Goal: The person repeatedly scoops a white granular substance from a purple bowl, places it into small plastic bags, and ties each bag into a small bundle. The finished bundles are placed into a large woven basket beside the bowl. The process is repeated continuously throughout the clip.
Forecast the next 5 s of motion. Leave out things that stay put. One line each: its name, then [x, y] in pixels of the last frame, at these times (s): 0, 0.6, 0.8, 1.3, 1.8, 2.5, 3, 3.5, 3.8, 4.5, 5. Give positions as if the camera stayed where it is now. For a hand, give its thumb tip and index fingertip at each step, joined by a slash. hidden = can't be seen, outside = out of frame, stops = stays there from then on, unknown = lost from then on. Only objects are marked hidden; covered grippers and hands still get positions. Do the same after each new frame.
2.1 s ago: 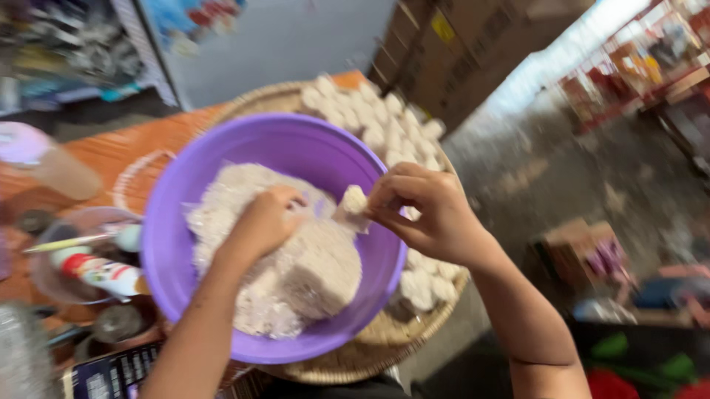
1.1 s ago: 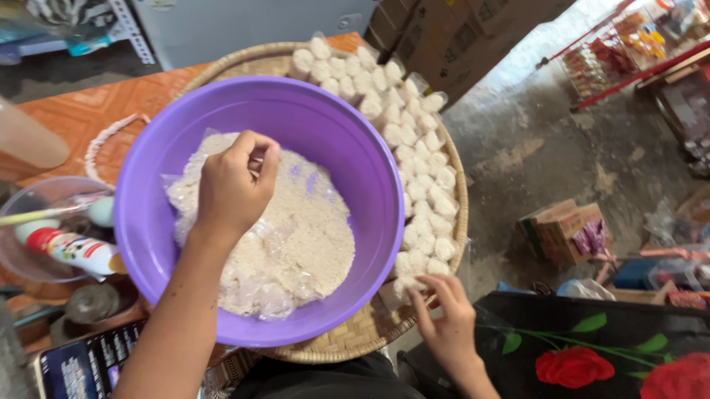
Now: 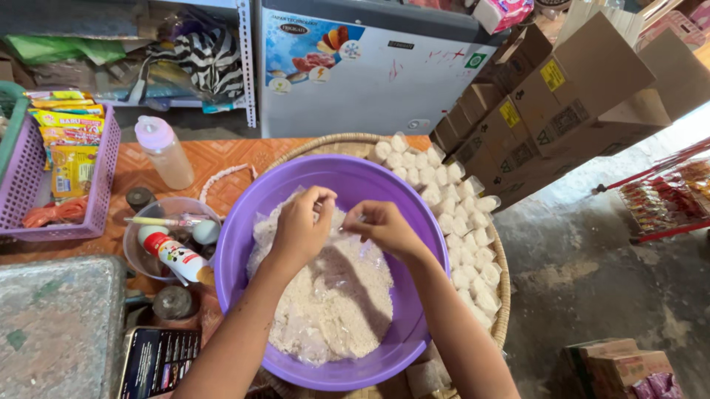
small clear plastic bag: [347, 226] [356, 207] [354, 210] [346, 218] [342, 223] [336, 212] [337, 211] [344, 220] stops
left hand: [331, 201]/[330, 198] [344, 217]/[344, 197] [349, 222]/[344, 198] [336, 208]/[329, 202] [341, 212]/[332, 193] [327, 204]/[334, 196] [327, 203]/[335, 196] [341, 220]/[347, 213] stops
right hand: [348, 227]/[348, 226] [374, 200]/[369, 204] [370, 205]/[364, 208] [366, 203]/[366, 205] [350, 218]/[354, 201] [345, 247]/[354, 234] [351, 248]/[339, 238] [391, 170]/[377, 174] [374, 182]/[364, 183] [373, 285]/[379, 284] [366, 282]/[372, 289]

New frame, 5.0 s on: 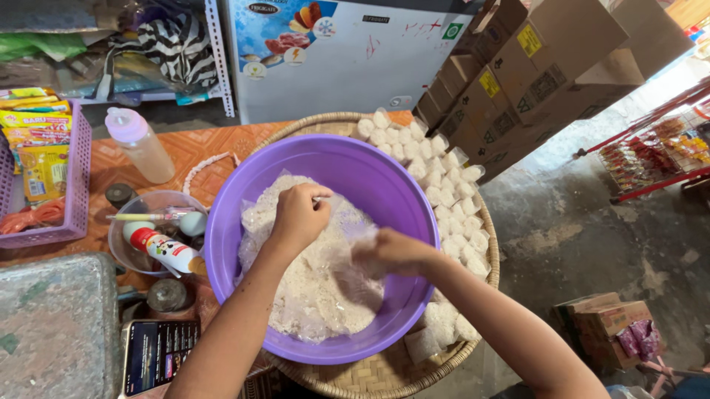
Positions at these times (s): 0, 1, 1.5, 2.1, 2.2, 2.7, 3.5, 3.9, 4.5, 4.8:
small clear plastic bag: [327, 205] [326, 205] [323, 203] [328, 203] [326, 204] [331, 200] [345, 204] [338, 199] [340, 206] [344, 203]
left hand: [324, 202]/[329, 193] [327, 203]/[330, 190] [324, 202]/[327, 190] [327, 204]/[330, 191] [329, 202]/[330, 191] [332, 205]/[333, 195] [358, 231]/[353, 203] [350, 223]/[343, 195] [353, 232]/[344, 196] [354, 230]/[346, 211]
right hand: [358, 260]/[364, 266] [364, 193]/[356, 193] [358, 306]/[352, 280] [366, 182]/[353, 186] [360, 175]/[346, 182] [346, 183]/[337, 180] [364, 201]/[362, 195] [378, 199]/[381, 207] [356, 213]/[353, 206] [365, 205]/[362, 198]

